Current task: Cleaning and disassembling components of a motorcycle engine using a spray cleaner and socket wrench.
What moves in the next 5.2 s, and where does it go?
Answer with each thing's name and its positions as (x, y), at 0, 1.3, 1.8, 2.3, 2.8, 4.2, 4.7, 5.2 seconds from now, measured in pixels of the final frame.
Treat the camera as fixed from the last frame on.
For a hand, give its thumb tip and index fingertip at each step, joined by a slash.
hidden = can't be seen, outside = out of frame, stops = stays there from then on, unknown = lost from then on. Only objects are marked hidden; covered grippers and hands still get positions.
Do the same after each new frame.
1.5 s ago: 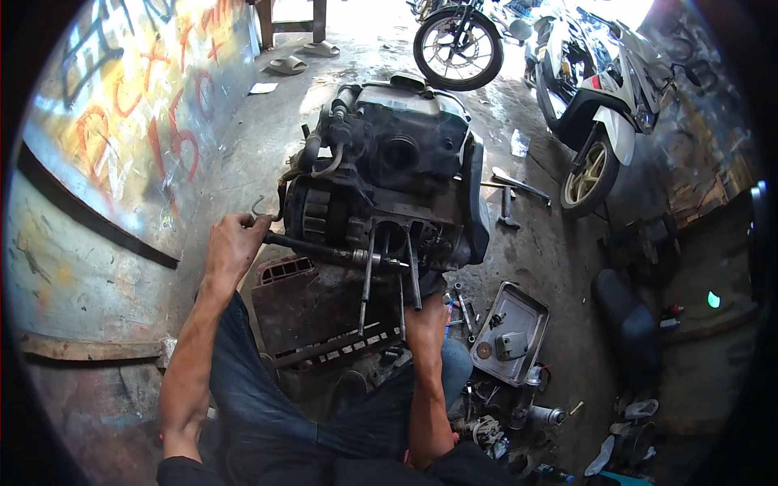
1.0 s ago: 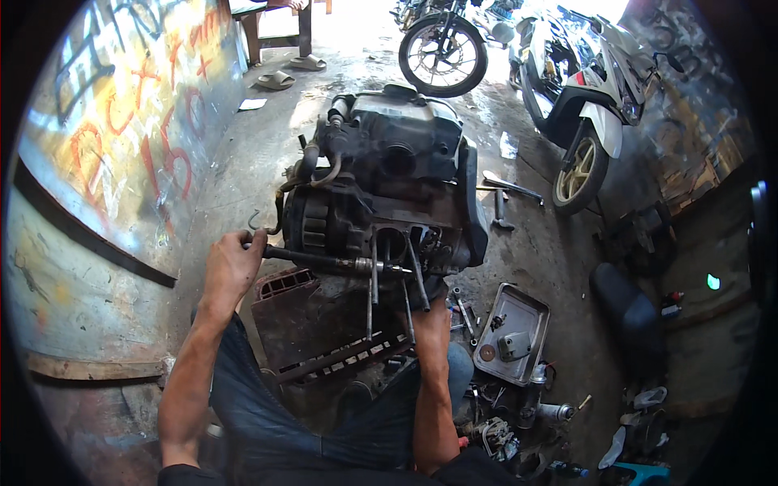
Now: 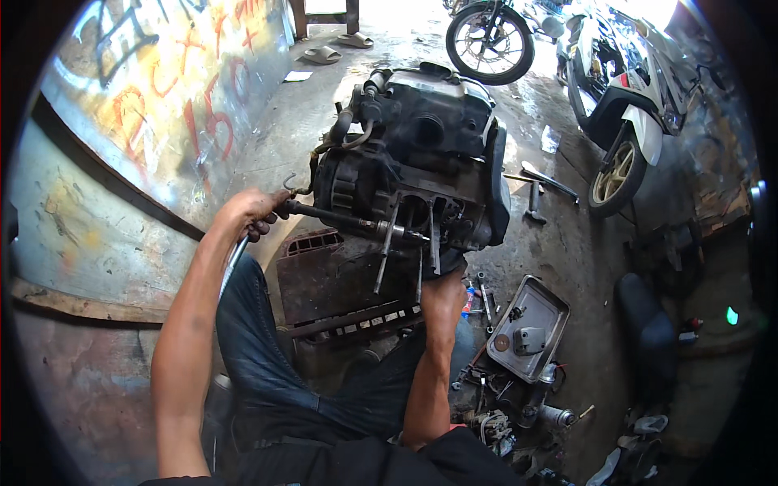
L-shaped socket wrench with black extension: (312, 211) (316, 212) (317, 210) (316, 212) (296, 218) (316, 222) stops
left hand: (286, 193)/(285, 217) (302, 196)/(284, 214) (300, 191)/(276, 210) (289, 193)/(269, 208) (294, 191)/(284, 210) (286, 192)/(274, 213) (290, 189)/(280, 209) (288, 190)/(280, 207)

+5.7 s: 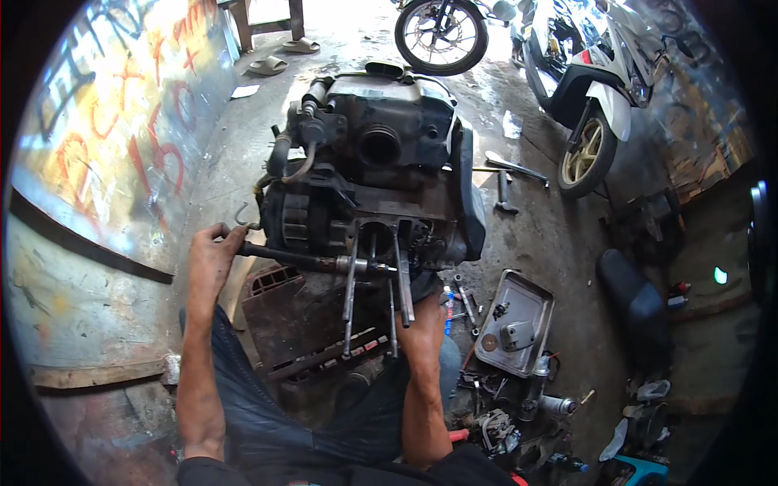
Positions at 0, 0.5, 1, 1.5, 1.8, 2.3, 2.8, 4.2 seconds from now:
L-shaped socket wrench with black extension: (275, 254) (276, 255) (278, 263) (286, 263) (290, 264) (291, 269) (282, 247) (288, 270)
left hand: (239, 228)/(232, 245) (243, 228)/(237, 243) (250, 235)/(247, 256) (247, 245)/(252, 254) (252, 245)/(253, 239) (239, 246)/(277, 239) (255, 232)/(288, 231) (272, 277)/(292, 250)
right hand: (401, 308)/(431, 287) (391, 300)/(431, 286) (344, 352)/(392, 336) (204, 367)/(229, 371) (205, 349)/(221, 362) (206, 346)/(218, 361) (203, 338)/(220, 340) (205, 341)/(214, 358)

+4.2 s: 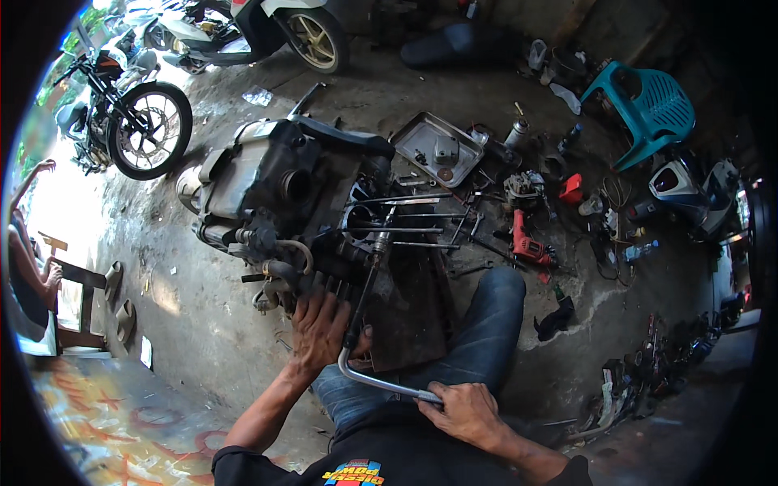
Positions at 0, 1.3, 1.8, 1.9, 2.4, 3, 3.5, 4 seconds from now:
L-shaped socket wrench with black extension: (359, 316) (348, 313) (348, 313) (348, 312) (347, 312) (347, 310) (344, 307) (337, 304)
left hand: (367, 328)/(345, 305) (358, 334)/(334, 309) (348, 319)/(331, 302) (340, 314)/(331, 301) (346, 315)/(334, 303) (354, 319)/(335, 303) (351, 318)/(335, 303) (347, 318)/(333, 303)
right hand: (419, 404)/(435, 399) (418, 406)/(429, 397) (419, 407)/(428, 396) (418, 406)/(429, 396) (415, 404)/(425, 395) (410, 401)/(422, 391) (401, 397)/(413, 388) (387, 388)/(395, 380)

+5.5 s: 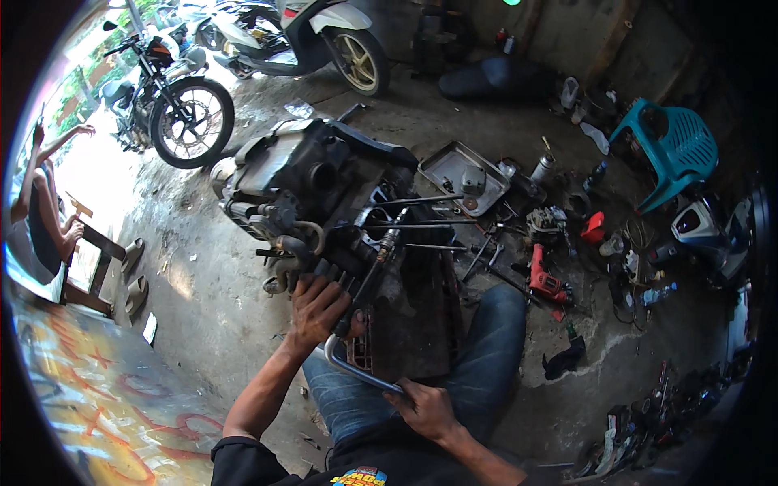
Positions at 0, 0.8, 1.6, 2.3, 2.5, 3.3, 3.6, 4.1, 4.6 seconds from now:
L-shaped socket wrench with black extension: (356, 304) (368, 302) (366, 309) (365, 310) (366, 308) (361, 310) (360, 311) (372, 307) (376, 308)
right hand: (387, 397)/(395, 389) (400, 401)/(420, 400) (401, 401)/(419, 399) (402, 399)/(417, 397) (397, 397)/(410, 394) (377, 387)/(383, 381) (373, 384)/(379, 376) (374, 384)/(381, 378) (382, 384)/(390, 383)

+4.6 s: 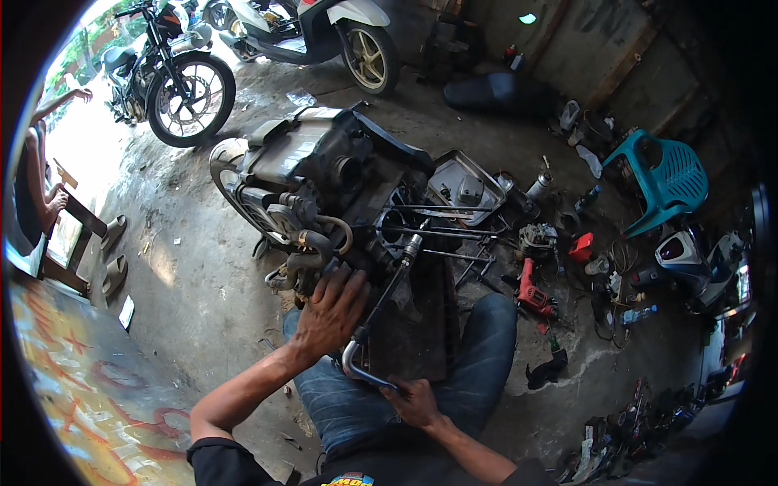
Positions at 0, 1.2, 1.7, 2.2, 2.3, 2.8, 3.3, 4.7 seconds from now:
left hand: (360, 313)/(364, 291) (357, 303)/(357, 280) (356, 309)/(360, 281) (348, 308)/(346, 287) (335, 304)/(322, 276) (348, 292)/(287, 253) (342, 280)/(294, 248) (353, 334)/(325, 315)
right hand: (380, 388)/(385, 387) (374, 392)/(384, 388) (373, 387)/(382, 384) (365, 389)/(376, 385) (364, 389)/(375, 386) (366, 392)/(377, 389) (340, 380)/(352, 370) (354, 387)/(358, 373)

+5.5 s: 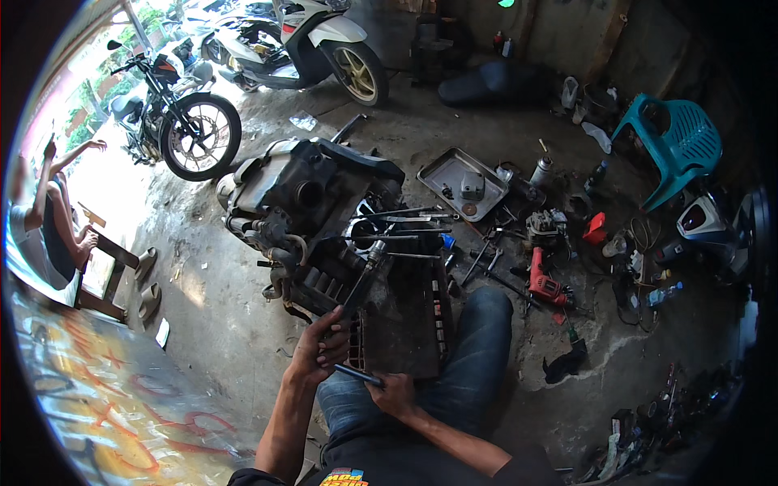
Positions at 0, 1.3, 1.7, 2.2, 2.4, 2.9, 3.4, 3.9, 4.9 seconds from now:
L-shaped socket wrench with black extension: (349, 304) (361, 301) (357, 309) (332, 318) (347, 312) (355, 310) (372, 306) (371, 305) (361, 301)
left hand: (334, 307)/(334, 330) (369, 314)/(372, 338) (354, 326)/(354, 347) (313, 332)/(320, 364) (325, 327)/(330, 357) (340, 313)/(342, 337) (351, 308)/(362, 340) (349, 308)/(360, 337) (348, 311)/(354, 317)
right hand: (365, 382)/(370, 376) (327, 371)/(327, 368) (320, 360)/(324, 353) (347, 415)/(339, 397) (377, 419)/(366, 395) (388, 422)/(386, 392) (397, 398)/(402, 389) (404, 401)/(410, 395) (404, 402)/(409, 395)

